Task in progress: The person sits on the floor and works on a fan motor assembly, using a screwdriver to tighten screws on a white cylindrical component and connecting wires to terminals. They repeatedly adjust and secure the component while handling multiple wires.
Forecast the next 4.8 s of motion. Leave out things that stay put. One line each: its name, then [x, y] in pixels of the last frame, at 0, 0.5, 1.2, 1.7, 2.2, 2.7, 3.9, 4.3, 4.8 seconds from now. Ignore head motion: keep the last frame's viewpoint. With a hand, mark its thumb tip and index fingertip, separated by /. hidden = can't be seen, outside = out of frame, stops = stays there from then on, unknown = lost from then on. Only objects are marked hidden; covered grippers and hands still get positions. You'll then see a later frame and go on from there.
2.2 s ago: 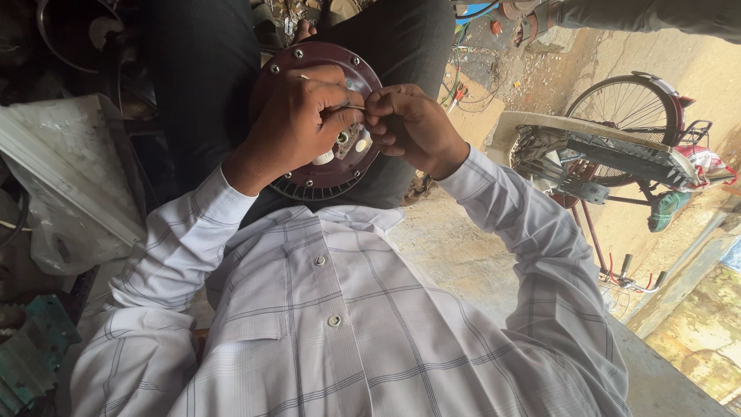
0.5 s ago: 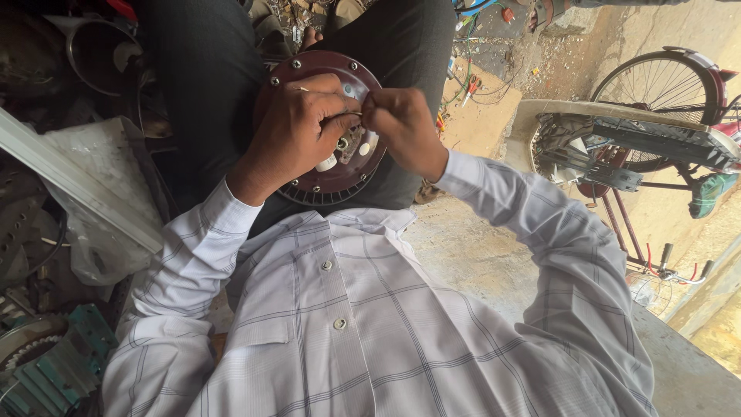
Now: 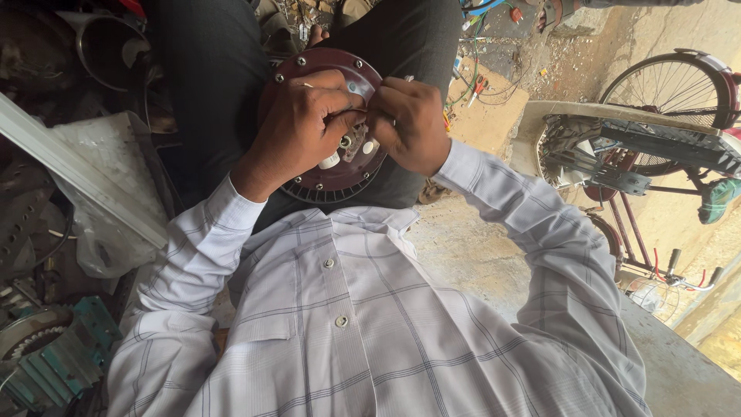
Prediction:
white cylindrical capacitor with wires: [329, 160] [324, 140] [333, 156] [337, 158] [335, 155] [335, 154] hidden hidden hidden
left hand: [363, 114]/[360, 102] [295, 104]/[253, 51] [366, 89]/[344, 80] [364, 89]/[342, 56] [353, 87]/[321, 45] [339, 80]/[340, 19] [372, 97]/[352, 91] [372, 106]/[369, 89] [367, 109]/[353, 101]
right hand: [373, 114]/[374, 112] [349, 76]/[329, 72] [373, 89]/[376, 76] [380, 89]/[379, 81] [381, 92]/[382, 83] [379, 83]/[377, 74] [383, 94]/[379, 90] [388, 107]/[386, 101] [386, 105]/[379, 100]

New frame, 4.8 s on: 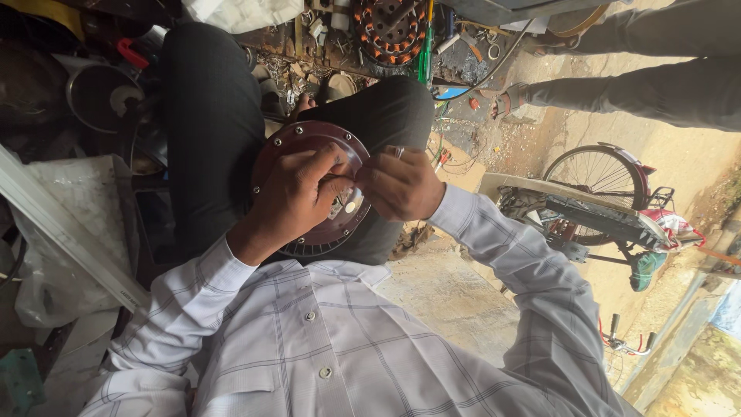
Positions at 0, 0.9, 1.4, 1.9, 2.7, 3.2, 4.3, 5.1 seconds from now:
left hand: [350, 179]/[338, 172] [345, 183]/[332, 178] [344, 184]/[328, 180] [345, 183]/[328, 181] [337, 200]/[324, 176] [348, 190]/[346, 180] [341, 186]/[350, 167] [335, 177]/[334, 156]
right hand: [365, 176]/[359, 171] [363, 190]/[363, 182] [364, 195]/[362, 184] [367, 194]/[364, 182] [350, 171]/[347, 162] [390, 174]/[393, 170] [347, 189]/[355, 179] [349, 179]/[362, 160]

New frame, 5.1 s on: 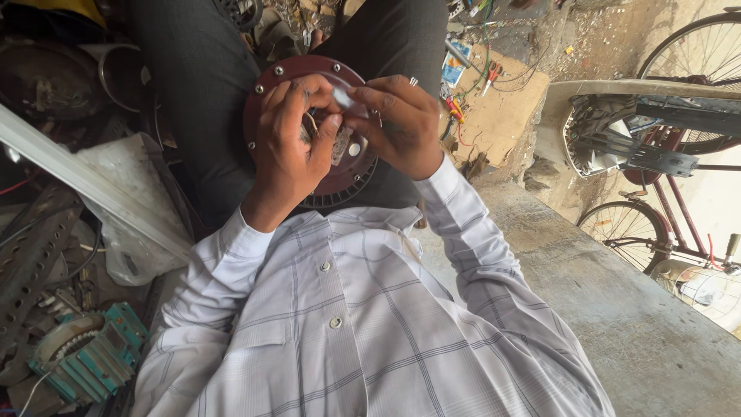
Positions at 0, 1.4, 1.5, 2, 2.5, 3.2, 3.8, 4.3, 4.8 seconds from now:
grey metal scissors: hidden hidden hidden [444, 131] [425, 147] [384, 158] [417, 162] [483, 83] outside
left hand: [336, 113]/[328, 87] [331, 98]/[320, 103] [333, 97]/[321, 102] [332, 101]/[320, 99] [338, 96]/[321, 98] [344, 100]/[322, 99] [343, 100]/[325, 96] [338, 112]/[328, 82] [346, 120]/[337, 93]

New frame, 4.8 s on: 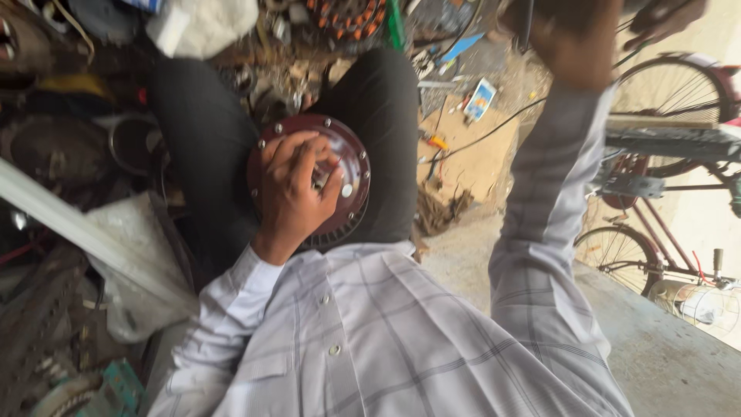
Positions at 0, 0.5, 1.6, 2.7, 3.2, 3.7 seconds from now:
grey metal scissors: [524, 23] [355, 182] [387, 164] hidden hidden outside
left hand: [339, 168]/[331, 147] [340, 168]/[318, 157] [332, 162]/[312, 150] [615, 412]/[605, 384] [311, 95]/[281, 59] [364, 94]/[367, 34]
right hand: [516, 13]/outside [355, 226]/[358, 183] [373, 201]/[380, 176] unknown

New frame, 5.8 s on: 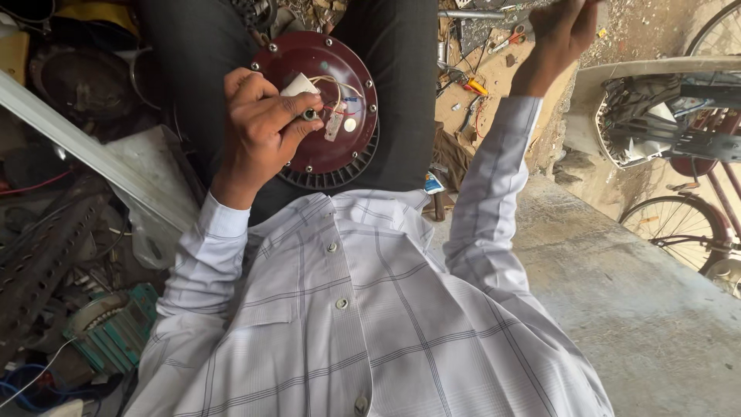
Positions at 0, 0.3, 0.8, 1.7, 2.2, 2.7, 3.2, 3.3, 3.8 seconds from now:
white cylindrical capacitor with wires: [299, 90] [296, 82] hidden hidden [290, 106] [296, 100] stops
black power cord: [477, 64] [477, 64] [477, 64] [477, 64] [477, 64] [413, 48] [453, 108] [454, 127] [486, 76]
left hand: [322, 121]/[317, 100] [334, 121]/[320, 88] [356, 85]/[357, 72] [322, 77]/[324, 72] [264, 121]/[256, 98] [231, 96]/[222, 64] [448, 162]/[466, 111] [430, 86]/[464, 72] [452, 126]/[468, 126]
right hand: outside [534, 64]/[564, 53] [366, 84]/[370, 78] [394, 33]/[390, 50] [468, 37]/[477, 31] [413, 18]/[417, 31] [480, 162]/[470, 168] [471, 157]/[466, 164] [496, 118]/[505, 75]

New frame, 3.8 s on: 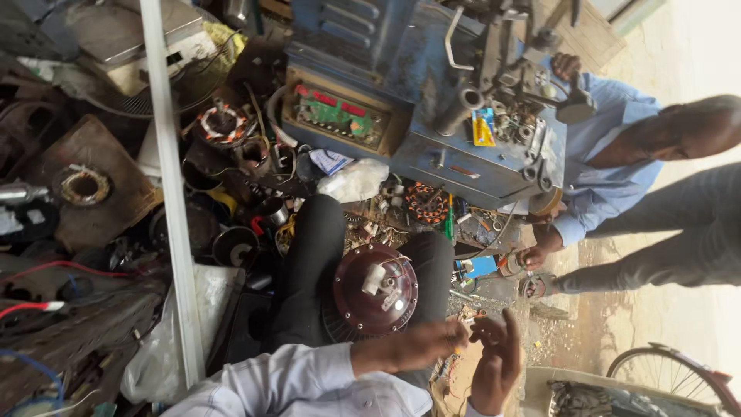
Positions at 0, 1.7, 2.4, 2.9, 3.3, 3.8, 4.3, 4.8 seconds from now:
black power cord: [472, 324] [310, 309] [394, 350] [388, 355] [385, 355] [387, 352] [394, 354] [386, 349]
left hand: [460, 337]/[467, 346] [364, 311]/[365, 318] [391, 304]/[389, 301] [404, 304]/[402, 299] [400, 307]/[399, 303] [401, 308]/[399, 304] [398, 303]/[400, 302] [394, 304]/[402, 301]

